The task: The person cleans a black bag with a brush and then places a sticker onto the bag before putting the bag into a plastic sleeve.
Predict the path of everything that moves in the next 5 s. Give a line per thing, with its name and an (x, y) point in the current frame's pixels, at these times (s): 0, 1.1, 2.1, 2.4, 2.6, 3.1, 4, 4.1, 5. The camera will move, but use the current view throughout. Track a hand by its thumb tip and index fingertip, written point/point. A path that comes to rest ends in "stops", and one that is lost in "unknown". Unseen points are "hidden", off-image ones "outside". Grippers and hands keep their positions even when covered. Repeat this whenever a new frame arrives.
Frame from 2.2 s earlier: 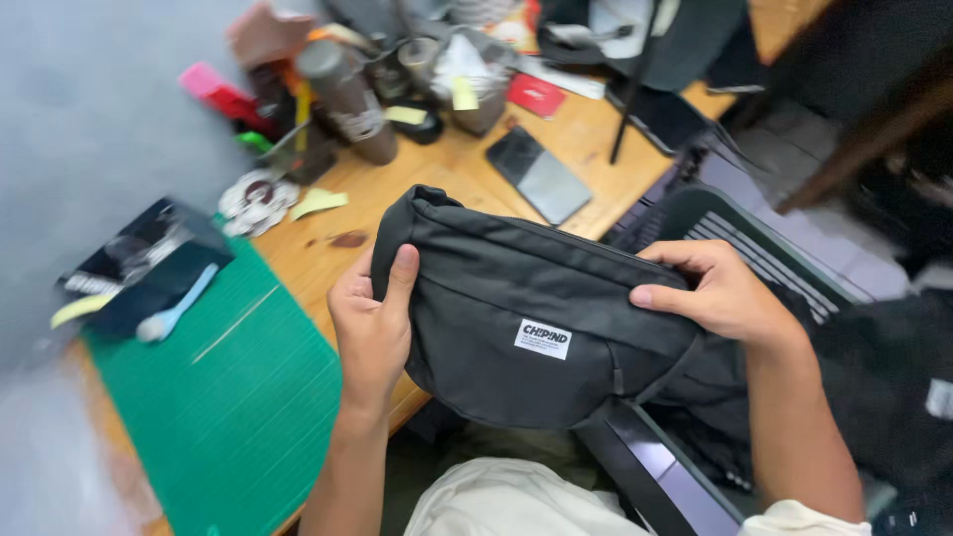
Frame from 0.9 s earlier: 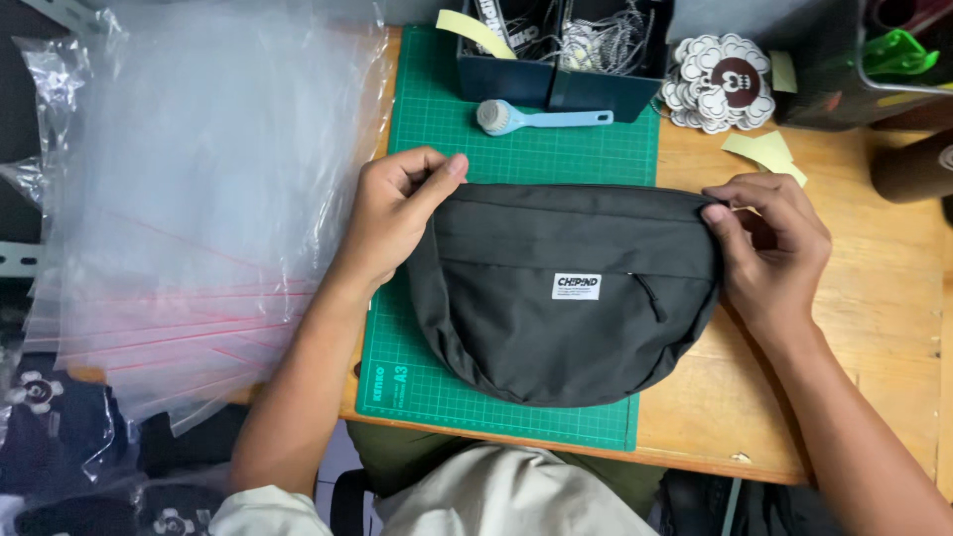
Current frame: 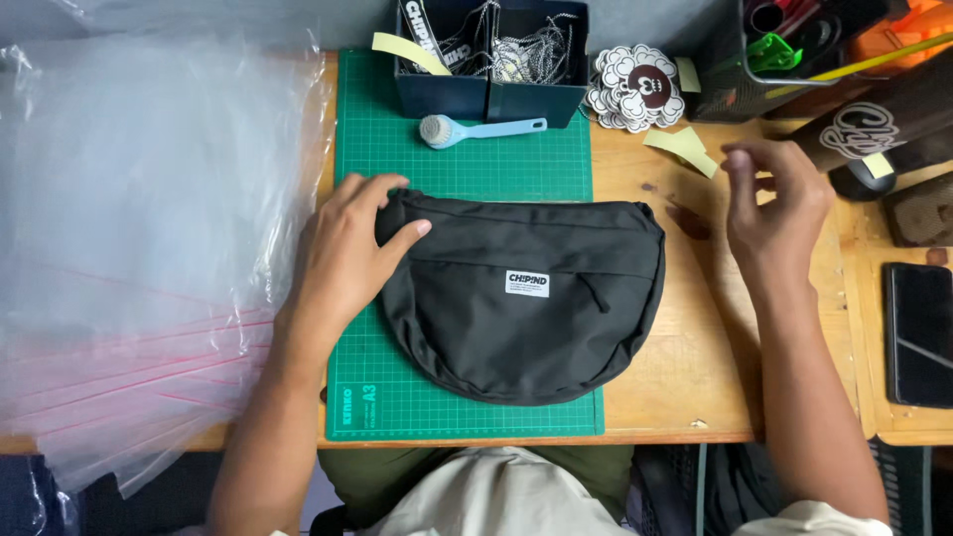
black waist bag with white label: (521, 295) (505, 296) (529, 308) (541, 296) (543, 277) (526, 274) (520, 249) (534, 291) (529, 276)
light blue cleaning brush: (476, 131) (510, 136) (489, 186) (524, 177) (570, 210) (532, 265) (519, 346) (515, 278) (574, 220)
left hand: (422, 224)/(407, 183) (413, 260)/(382, 205) (462, 299)/(467, 256) (471, 274)/(486, 246) (471, 285)/(472, 261) (464, 291)/(463, 262) (460, 279)/(447, 271) (465, 295)/(445, 283) (419, 270)/(435, 228)
right hand: (742, 149)/(726, 158) (517, 155)/(510, 137) (510, 204)/(496, 227) (536, 175)/(529, 223) (565, 172)/(575, 221) (533, 210)/(577, 258) (499, 286)/(560, 300) (532, 217)/(584, 261) (574, 162)/(603, 228)

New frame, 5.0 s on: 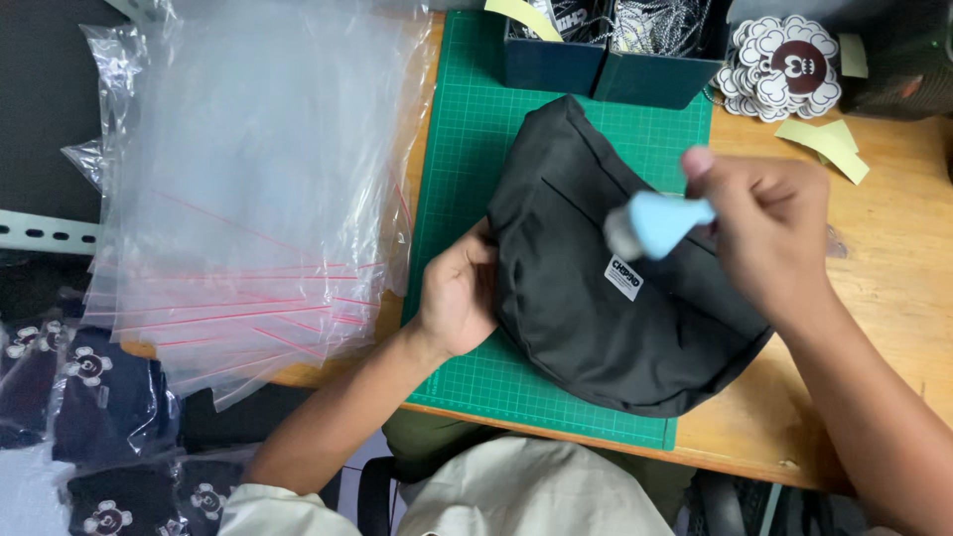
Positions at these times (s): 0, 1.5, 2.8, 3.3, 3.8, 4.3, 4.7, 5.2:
black waist bag with white label: (618, 275) (620, 297) (577, 242) (578, 247) (580, 254) (579, 276) (570, 263) (570, 259)
light blue cleaning brush: (673, 219) (613, 162) (738, 230) (687, 316) (730, 223) (482, 274) (510, 232) (670, 330)
left hand: (498, 252)/(521, 211) (502, 202)/(520, 199) (459, 181)/(444, 164) (552, 246)/(571, 198) (492, 165)/(499, 150) (441, 161)/(440, 162) (439, 161)/(434, 174) (439, 164)/(435, 174)
right hand: (696, 155)/(719, 235) (675, 159)/(656, 193) (782, 214)/(783, 224) (723, 319)/(714, 324) (789, 230)/(759, 231) (510, 255)/(508, 271) (551, 216)/(529, 225) (732, 316)/(693, 311)

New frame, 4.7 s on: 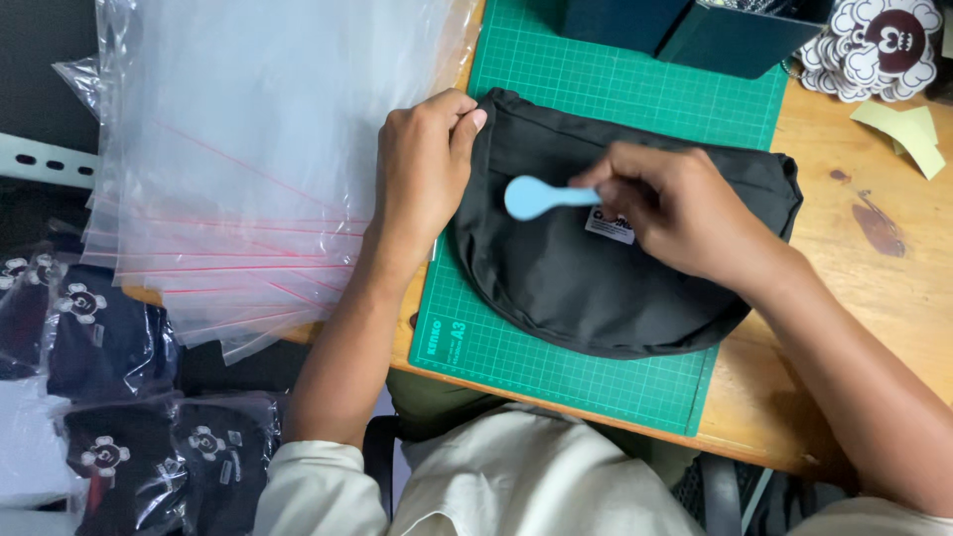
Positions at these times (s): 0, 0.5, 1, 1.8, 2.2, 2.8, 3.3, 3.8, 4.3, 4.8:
black waist bag with white label: (610, 235) (610, 232) (639, 239) (646, 262) (615, 237) (632, 262) (652, 284) (628, 285) (614, 285) (615, 278)
light blue cleaning brush: (554, 197) (705, 314) (871, 183) (914, 170) (877, 177) (855, 164) (853, 179) (919, 197) (830, 257) (855, 224)
left hand: (480, 111)/(472, 126) (478, 115)/(472, 125) (573, 129)/(572, 131) (731, 190)/(753, 184) (691, 174)/(709, 180) (707, 204)/(707, 218) (747, 239)/(714, 256) (736, 278)/(686, 259) (718, 268)/(674, 250) (718, 254)/(681, 236)
right hand: (602, 183)/(576, 190) (776, 305)/(732, 296) (872, 212)/(852, 203) outside/(883, 209) (917, 214)/(855, 235) (890, 191)/(859, 225) (862, 213)/(822, 242) (796, 250)/(865, 245) (848, 255)/(881, 286) (871, 237)/(878, 246)

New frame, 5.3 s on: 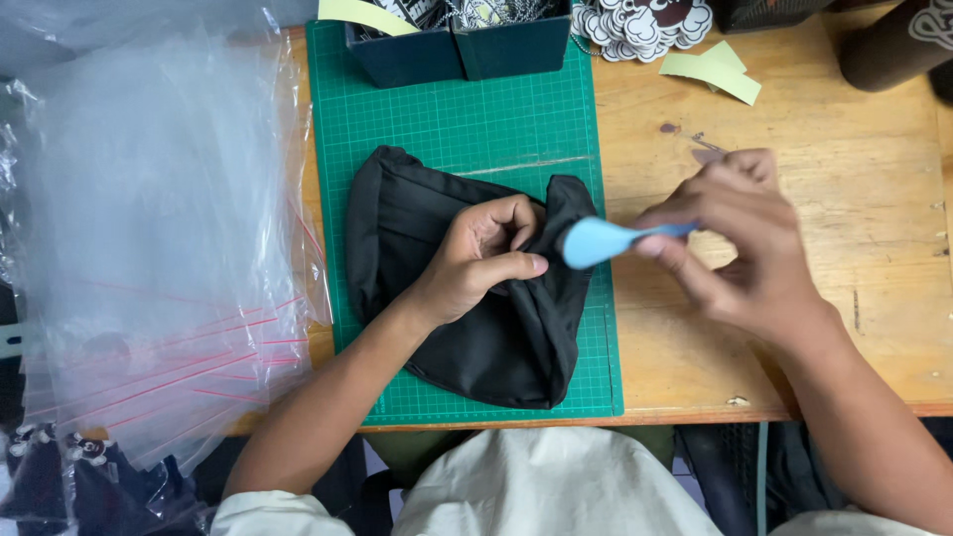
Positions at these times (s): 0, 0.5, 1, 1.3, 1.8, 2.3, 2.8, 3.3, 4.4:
light blue cleaning brush: (622, 237) (620, 220) (693, 177) (706, 150) (698, 162) (641, 177) (623, 270) (595, 285) (641, 297)
left hand: (547, 262)/(510, 253) (541, 253)/(505, 241) (553, 264)/(515, 257) (551, 273)/(528, 251) (571, 267)/(576, 224) (568, 270)/(579, 223) (572, 289)/(570, 241) (546, 279)/(563, 213) (498, 248)/(541, 170)
right hand: (634, 244)/(632, 233) (634, 224)/(637, 216) (714, 171)/(708, 169) (722, 145)/(728, 151) (730, 161)/(725, 153) (663, 173)/(660, 177) (639, 268)/(631, 262) (612, 288)/(614, 287) (665, 289)/(648, 288)

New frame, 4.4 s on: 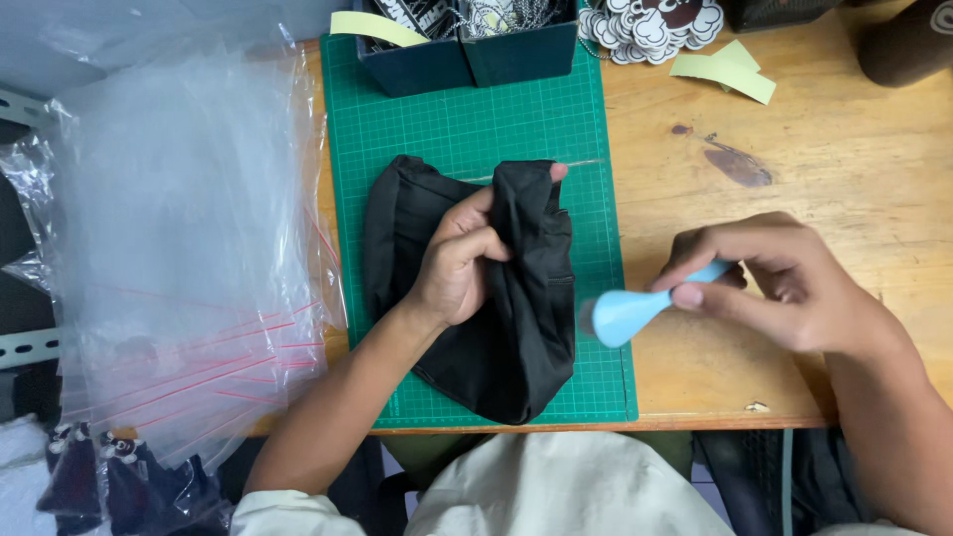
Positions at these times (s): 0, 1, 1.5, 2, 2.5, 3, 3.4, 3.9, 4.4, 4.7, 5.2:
black waist bag with white label: (491, 298) (487, 297) (502, 257) (484, 258) (464, 270) (454, 289) (491, 285) (495, 271) (505, 271) (518, 257) (498, 255)
light blue cleaning brush: (652, 302) (608, 312) (626, 227) (645, 192) (630, 205) (630, 206) (590, 203) (575, 296) (514, 297) (515, 302) (434, 408)
left hand: (507, 254)/(550, 175) (507, 249)/(545, 176) (495, 216)/(510, 173) (336, 185)/(338, 197) (347, 234)/(328, 208) (330, 247)/(363, 217) (467, 312)/(481, 244) (476, 301)/(491, 225) (457, 233)/(492, 245) (458, 216)/(471, 249) (393, 196)/(444, 218)
right hand: (676, 294)/(660, 292) (622, 314)/(605, 314) (646, 230)/(639, 229) (659, 196)/(671, 199) (633, 223)/(634, 191) (630, 225)/(631, 195) (622, 224)/(607, 211) (594, 294)/(584, 297) (537, 311)/(532, 294) (529, 305)/(532, 285) (443, 400)/(458, 395)

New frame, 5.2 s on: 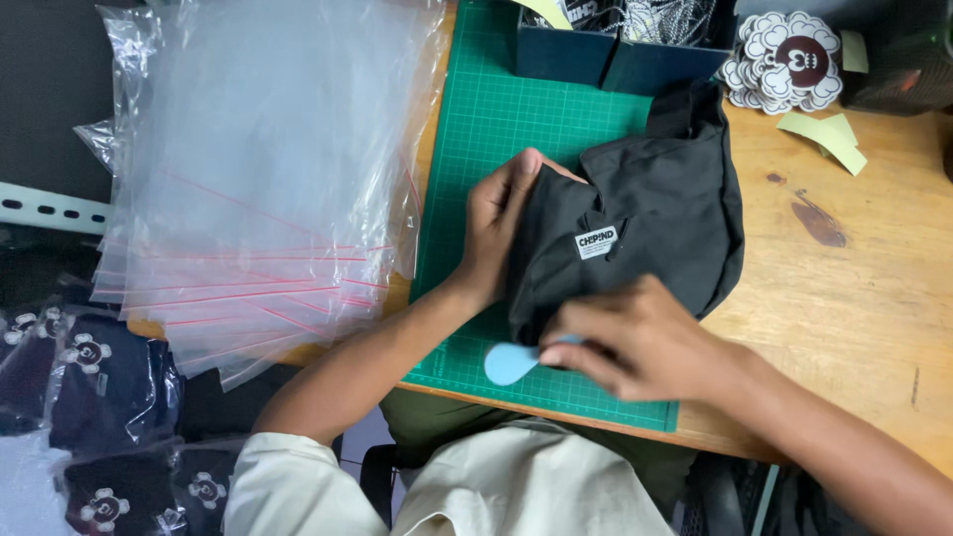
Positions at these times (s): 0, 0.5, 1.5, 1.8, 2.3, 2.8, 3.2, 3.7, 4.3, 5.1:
black waist bag with white label: (622, 231) (624, 239) (588, 195) (610, 186) (614, 189) (616, 214) (613, 204) (615, 208) (575, 227) (564, 232)
light blue cleaning brush: (529, 357) (566, 240) (580, 304) (731, 172) (623, 236) (615, 274) (585, 325) (576, 280) (680, 194) (588, 282)
left hand: (542, 150)/(574, 186) (516, 149)/(572, 184) (424, 96)/(481, 81) (505, 132)/(489, 73) (565, 182)/(521, 60) (591, 187)/(559, 97) (589, 186)/(562, 102) (586, 180)/(556, 101) (489, 131)/(484, 101) (525, 154)/(511, 164)
right hand: (543, 351)/(553, 352) (591, 258)/(600, 244) (586, 320)/(583, 302) (713, 220)/(711, 223) (615, 281)/(619, 272) (620, 287)/(623, 278) (596, 335)/(597, 335) (588, 300)/(587, 283) (687, 202)/(698, 201) (574, 313)/(601, 272)

